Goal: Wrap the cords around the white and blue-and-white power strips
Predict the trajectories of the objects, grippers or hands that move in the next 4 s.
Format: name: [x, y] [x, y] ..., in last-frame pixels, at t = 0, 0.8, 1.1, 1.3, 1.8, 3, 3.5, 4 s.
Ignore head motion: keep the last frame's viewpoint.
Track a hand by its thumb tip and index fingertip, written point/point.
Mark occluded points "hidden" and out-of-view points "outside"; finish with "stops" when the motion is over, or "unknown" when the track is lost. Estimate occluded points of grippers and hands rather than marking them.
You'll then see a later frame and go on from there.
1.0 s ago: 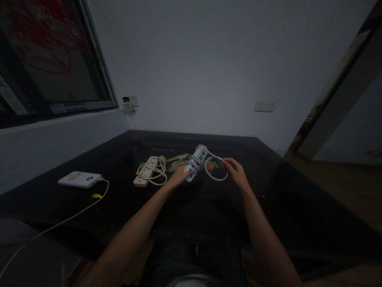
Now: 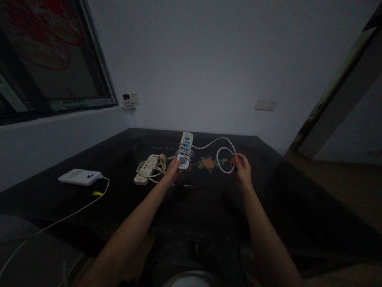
blue-and-white power strip with cord: [185, 151] [206, 172] [197, 158] [200, 161] [200, 158] [202, 164] [209, 171] [190, 153]
left hand: [186, 158]/[187, 160] [192, 180]/[198, 182] [190, 168]/[194, 169] [192, 171]/[196, 170] [196, 169]/[198, 167] [194, 177]/[195, 167] [196, 183]/[200, 174] [189, 162]/[189, 161]
right hand: [234, 158]/[235, 157] [244, 158]/[244, 157] [218, 166]/[218, 165] [210, 172]/[208, 167] [203, 177]/[202, 172] [233, 158]/[228, 158] [245, 156]/[244, 156] [225, 165]/[223, 162]

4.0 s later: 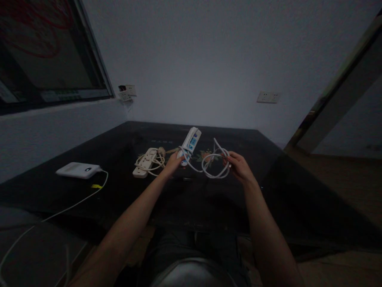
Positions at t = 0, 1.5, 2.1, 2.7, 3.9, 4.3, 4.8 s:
blue-and-white power strip with cord: [189, 146] [196, 153] [207, 175] [189, 147] [196, 157] [198, 157] [203, 166]
left hand: [188, 155]/[188, 154] [192, 161]/[191, 157] [193, 176]/[202, 175] [186, 152]/[187, 151] [192, 159]/[195, 162] [192, 158]/[196, 162] [191, 166]/[199, 170]
right hand: [225, 157]/[223, 155] [235, 165]/[229, 167] [250, 149]/[248, 147] [249, 148]/[246, 147] [238, 150]/[232, 148] [228, 153]/[226, 150] [226, 153]/[224, 153]

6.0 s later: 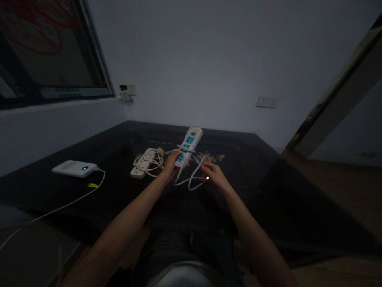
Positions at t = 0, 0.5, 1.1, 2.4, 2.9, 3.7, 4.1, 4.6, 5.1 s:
blue-and-white power strip with cord: [189, 146] [179, 148] [184, 154] [182, 167] [181, 179] [178, 187] [179, 184] [182, 182] [183, 183]
right hand: [200, 167]/[200, 167] [203, 173]/[204, 169] [201, 183]/[197, 174] [205, 199]/[202, 188] [216, 205]/[213, 195] [222, 186]/[217, 182] [224, 183]/[218, 181] [210, 180]/[211, 174] [208, 169]/[221, 162]

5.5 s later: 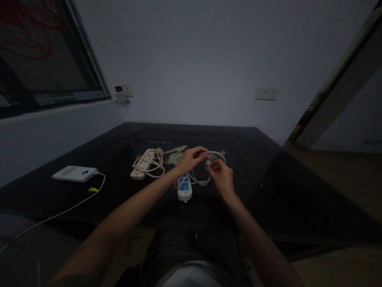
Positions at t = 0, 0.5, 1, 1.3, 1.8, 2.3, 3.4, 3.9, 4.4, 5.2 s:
blue-and-white power strip with cord: [184, 183] [184, 183] [184, 182] [183, 181] [182, 180] [182, 179] [183, 182] [176, 172] [160, 169] [182, 178]
left hand: [208, 156]/[209, 154] [204, 167]/[205, 167] [206, 175]/[205, 177] [206, 177]/[208, 177] [167, 174]/[169, 170] [182, 195]/[180, 184] [177, 198]/[174, 184] [172, 190]/[166, 178] [156, 184]/[149, 176] [172, 198]/[169, 178]
right hand: [207, 168]/[211, 167] [213, 166]/[222, 171] [223, 164]/[219, 169] [218, 177]/[218, 174] [217, 185]/[219, 184] [214, 175]/[218, 182] [213, 194]/[211, 199] [226, 199]/[223, 199] unknown

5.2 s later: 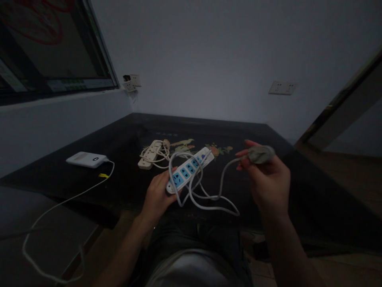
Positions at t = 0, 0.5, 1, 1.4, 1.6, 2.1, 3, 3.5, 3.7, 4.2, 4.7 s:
blue-and-white power strip with cord: [190, 170] [190, 174] [190, 176] [189, 177] [189, 178] [195, 185] stops
left hand: [178, 188]/[176, 169] [183, 190]/[182, 170] [180, 192]/[181, 172] [181, 193]/[181, 174] [183, 195]/[181, 177] [191, 204]/[188, 188] [185, 175]/[184, 171] [186, 176]/[183, 168] [187, 176]/[184, 168] [179, 172]/[184, 167] [180, 171]/[183, 169]
right hand: [240, 158]/[246, 146] [201, 157]/[192, 152] [192, 158]/[192, 159] [192, 159]/[191, 158] [190, 160]/[189, 159] [191, 161]/[189, 159] [198, 154]/[195, 152] [194, 168]/[191, 168] [191, 168]/[186, 161] [186, 165]/[182, 165] [184, 167]/[181, 166]

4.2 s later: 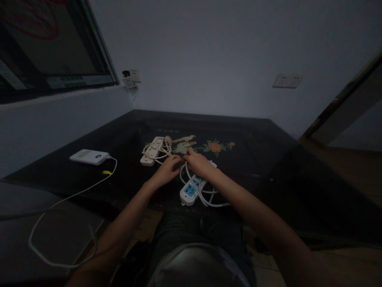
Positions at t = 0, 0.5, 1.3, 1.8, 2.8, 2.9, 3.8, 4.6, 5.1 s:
blue-and-white power strip with cord: [198, 183] [197, 183] [197, 181] [199, 180] [194, 172] [192, 168] [189, 154] stops
left hand: [181, 168]/[186, 164] [182, 167]/[185, 166] [174, 171]/[176, 168] [179, 171]/[178, 171] [186, 169]/[182, 158] [185, 165]/[182, 154] [185, 153]/[182, 151] [184, 155]/[181, 151] [213, 158]/[214, 165]
right hand: [188, 162]/[184, 162] [186, 164]/[183, 163] [191, 167]/[180, 164] [243, 198]/[245, 188] [198, 183]/[202, 160] [196, 178]/[200, 155] [195, 156]/[194, 144] [194, 157]/[194, 142] [210, 146]/[204, 146]

